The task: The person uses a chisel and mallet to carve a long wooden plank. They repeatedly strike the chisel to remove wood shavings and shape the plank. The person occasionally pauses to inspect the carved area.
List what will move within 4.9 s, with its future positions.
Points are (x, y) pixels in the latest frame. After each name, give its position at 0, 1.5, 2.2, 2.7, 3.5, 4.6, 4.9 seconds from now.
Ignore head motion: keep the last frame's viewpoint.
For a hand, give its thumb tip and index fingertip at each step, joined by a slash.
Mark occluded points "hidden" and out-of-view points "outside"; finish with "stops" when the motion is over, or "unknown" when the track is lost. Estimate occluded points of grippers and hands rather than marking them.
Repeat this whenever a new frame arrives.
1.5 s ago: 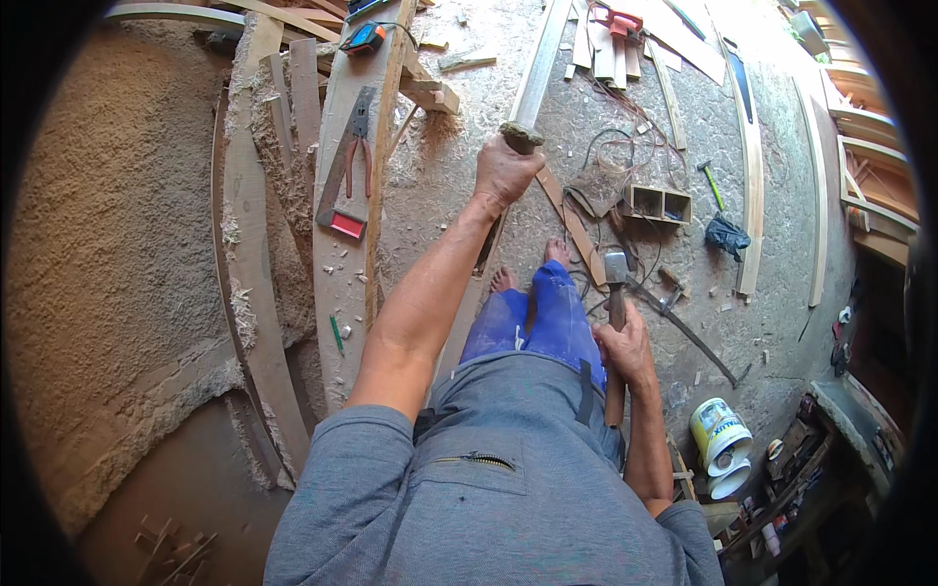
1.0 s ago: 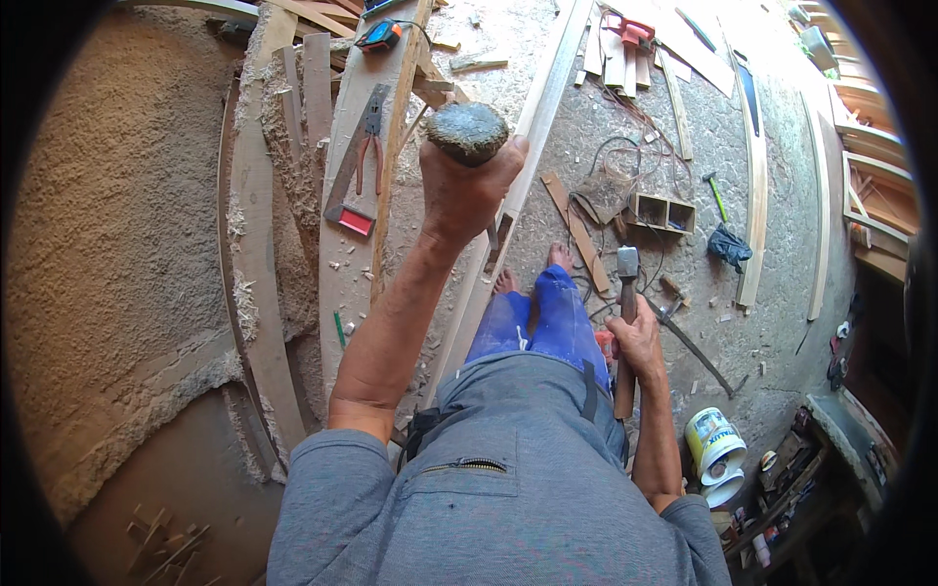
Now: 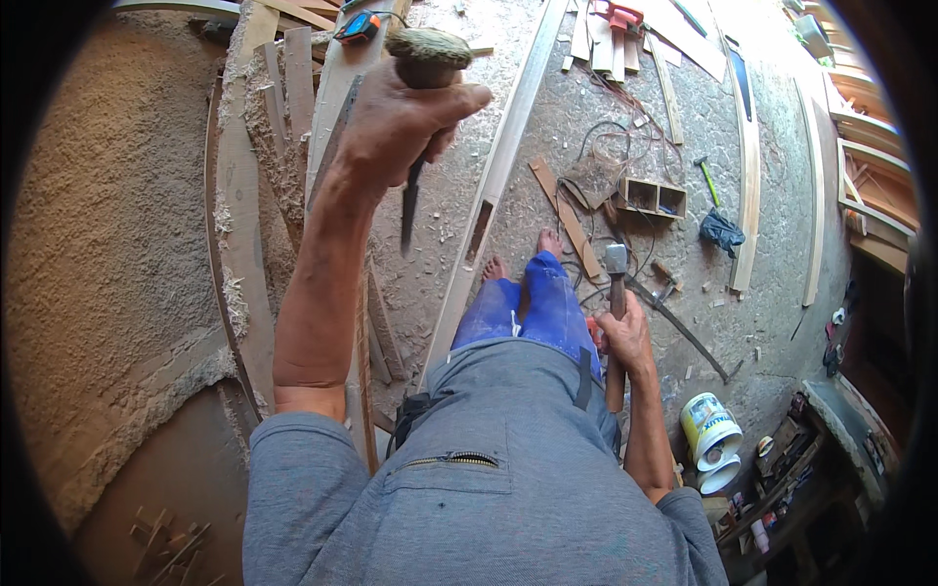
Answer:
chisel with worn wooden handle: (427, 73) (522, 135) (437, 112) (355, 232) (485, 121) (512, 121) (512, 128)
hatchet with wooden handle: (617, 292) (602, 288) (610, 289) (568, 246) (597, 270) (601, 269) (607, 268)
left hand: (484, 100)/(461, 115) (539, 157)/(540, 151) (472, 166)/(447, 161) (403, 224)/(390, 229) (508, 136)/(509, 135) (529, 144)/(527, 141) (528, 144)/(524, 146)
right hand: (599, 314)/(609, 306) (586, 309)/(597, 301) (593, 318)/(604, 311) (554, 277)/(569, 253) (576, 291)/(589, 285) (583, 295)/(592, 287) (588, 294)/(597, 286)

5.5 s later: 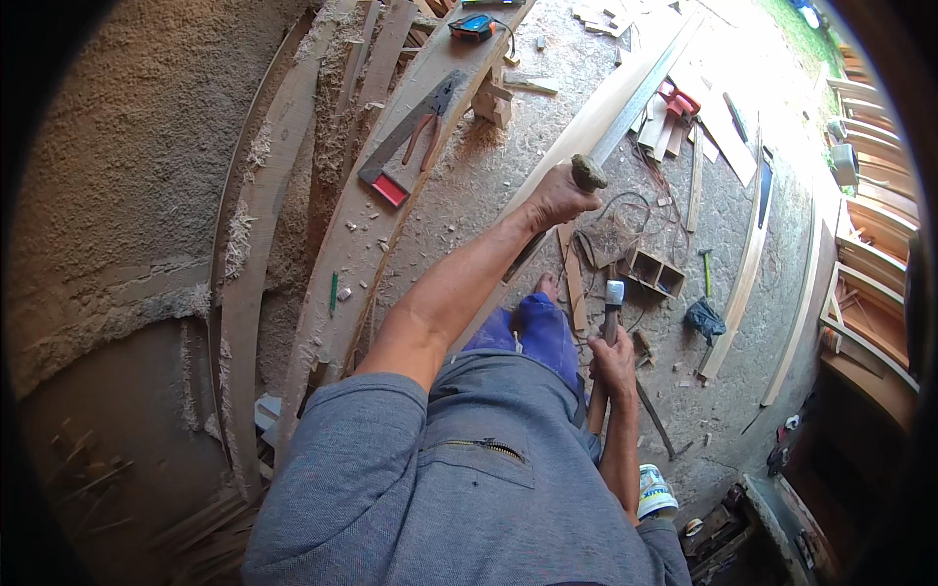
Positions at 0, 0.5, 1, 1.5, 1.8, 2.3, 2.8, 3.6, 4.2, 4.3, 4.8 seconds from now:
chisel with worn wooden handle: (586, 176) (551, 131) (575, 179) (519, 208) (572, 167) (591, 198) (473, 241) (354, 322) (405, 418) (418, 413) (441, 366)
hatchet with wooden handle: (611, 321) (614, 318) (595, 308) (624, 325) (612, 325) (622, 323) (630, 310) (511, 180) (471, 192) (463, 195) (463, 194)
left hand: (599, 205)/(597, 196) (571, 160)/(561, 159) (601, 202)/(586, 197) (555, 227)/(543, 225) (585, 192)/(583, 187) (609, 232)/(594, 226) (497, 257)/(486, 248) (373, 301)/(347, 297) (388, 385)/(394, 388) (399, 386)/(409, 384) (424, 337)/(436, 342)
right hand: (593, 339)/(600, 335) (594, 337)/(604, 333) (575, 330)/(586, 316) (603, 340)/(610, 337) (591, 343)/(600, 340) (603, 339)/(610, 334) (612, 328)/(619, 323) (525, 221)/(536, 197) (506, 211)/(502, 191) (499, 213)/(493, 193) (499, 205)/(490, 196)

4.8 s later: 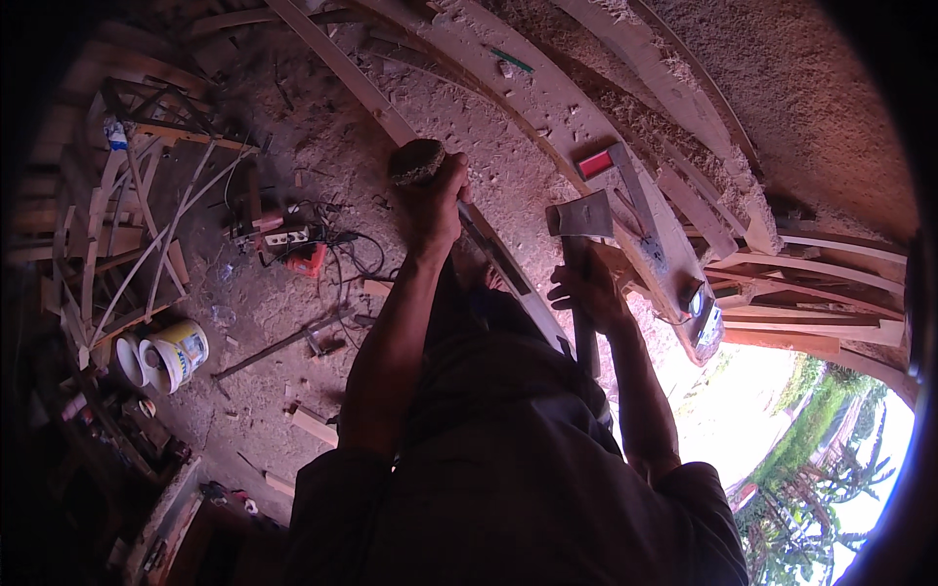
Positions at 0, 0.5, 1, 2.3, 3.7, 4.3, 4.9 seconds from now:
chisel with worn wooden handle: (418, 164) (433, 184) (433, 204) (481, 219) (439, 199) (468, 209) (525, 251)
hatchet with wooden handle: (577, 239) (529, 164) (415, 161) (494, 116) (401, 92) (529, 143) (622, 275)
left hand: (461, 155)/(451, 167) (475, 179)/(461, 190) (467, 185)/(456, 189) (515, 221)/(504, 229) (479, 193)/(467, 197) (523, 203)/(511, 213) (565, 252)/(550, 254)
right hand: (559, 270)/(563, 260) (543, 221)/(551, 185) (476, 159)/(446, 139) (530, 167)/(517, 128) (462, 97)/(436, 76) (537, 205)/(540, 164) (610, 305)/(611, 272)

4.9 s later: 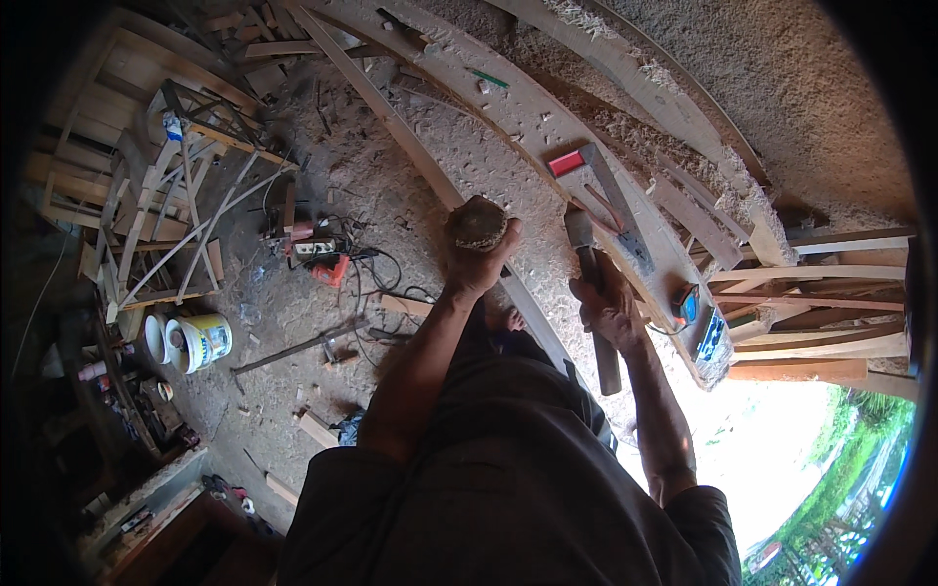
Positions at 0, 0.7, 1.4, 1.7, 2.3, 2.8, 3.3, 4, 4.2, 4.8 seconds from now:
chisel with worn wooden handle: (478, 226) (497, 234) (537, 292) (475, 247) (482, 222) (491, 239) (511, 229) (505, 211) (531, 306) (467, 221)
hatchet with wooden handle: (586, 258) (575, 198) (588, 245) (618, 261) (586, 244) (529, 218) (543, 219) (604, 227) (635, 262) (611, 267)
left hand: (517, 227)/(502, 229) (530, 236)/(518, 231) (559, 294)/(553, 301) (519, 236)/(502, 238) (523, 213)/(508, 214) (533, 218)/(514, 204) (551, 217)/(535, 202) (548, 226)/(540, 229) (582, 350)/(574, 351) (510, 215)/(494, 213)
right hand: (572, 287)/(577, 258) (590, 254)/(592, 191) (585, 287)/(598, 254) (597, 302)/(609, 274) (588, 285)/(594, 257) (583, 240)/(564, 203) (590, 269)/(584, 244) (600, 276)/(611, 246) (613, 303)/(623, 286) (593, 308)/(604, 291)

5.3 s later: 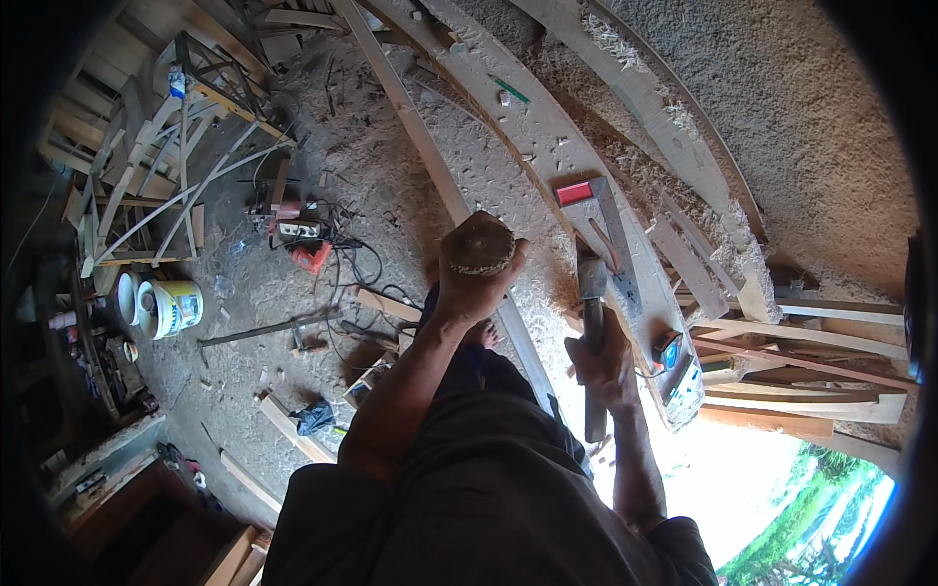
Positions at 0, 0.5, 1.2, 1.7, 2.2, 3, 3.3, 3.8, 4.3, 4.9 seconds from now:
chisel with worn wooden handle: (481, 248) (510, 269) (532, 265) (527, 272) (505, 361) (469, 247) (479, 239) (519, 260) (510, 252) (498, 289)
hatchet with wooden handle: (592, 303) (585, 274) (872, 461) (845, 418) (610, 300) (583, 296) (597, 261) (656, 263) (740, 277) (608, 293)
left hand: (522, 246)/(510, 244) (554, 264)/(537, 259) (565, 271)/(551, 263) (562, 284)/(547, 274) (537, 347)/(523, 346) (515, 245)/(496, 237) (523, 238)/(505, 230) (553, 259)/(540, 246) (542, 256)/(531, 244) (537, 282)/(523, 290)
right hand: (573, 344)/(585, 320) (588, 325)/(602, 271) (687, 393)/(704, 371) (790, 409)/(795, 393) (589, 339)/(606, 312) (567, 333)/(581, 312) (598, 305)/(608, 252) (649, 293)/(673, 232) (664, 325)/(693, 266) (590, 336)/(608, 304)

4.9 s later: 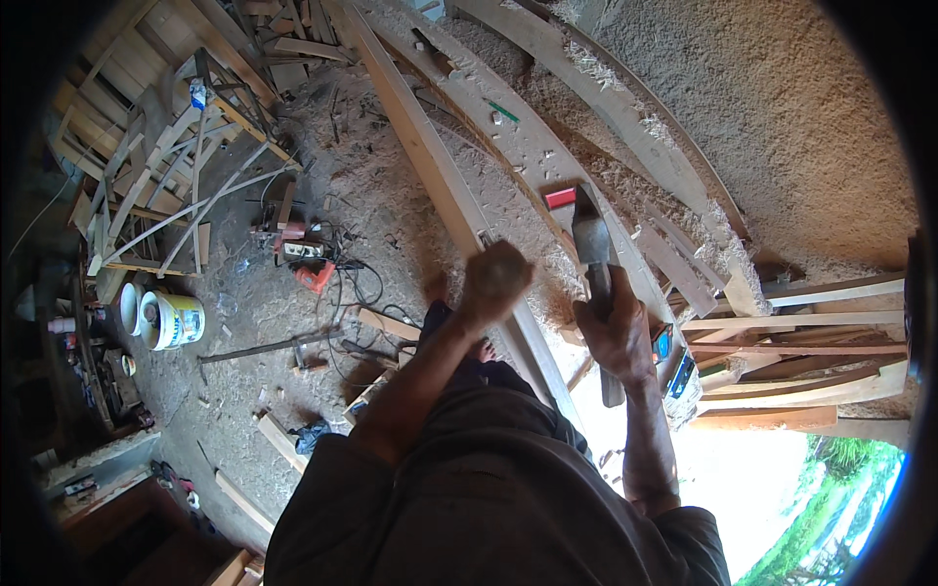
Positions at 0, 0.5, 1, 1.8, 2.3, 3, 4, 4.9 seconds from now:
chisel with worn wooden handle: (498, 272) (477, 225) (511, 277) (523, 268) (470, 205) (472, 237) (510, 252) (432, 195)
hatchet with wooden handle: (596, 265) (603, 295) (573, 268) (812, 321) (578, 287) (582, 302) (683, 284) (567, 313)
left hand: (533, 265)/(520, 272) (515, 222)/(501, 224) (546, 271)/(532, 262) (551, 271)/(538, 262) (504, 208)/(493, 212) (509, 235)/(495, 232) (539, 253)/(527, 247) (472, 184)/(456, 185)
right hand: (584, 305)/(597, 277) (578, 329)/(594, 313) (574, 305)/(588, 276) (883, 311)/(851, 305) (574, 329)/(591, 296) (568, 338)/(580, 310) (640, 271)/(657, 238) (549, 345)/(564, 330)

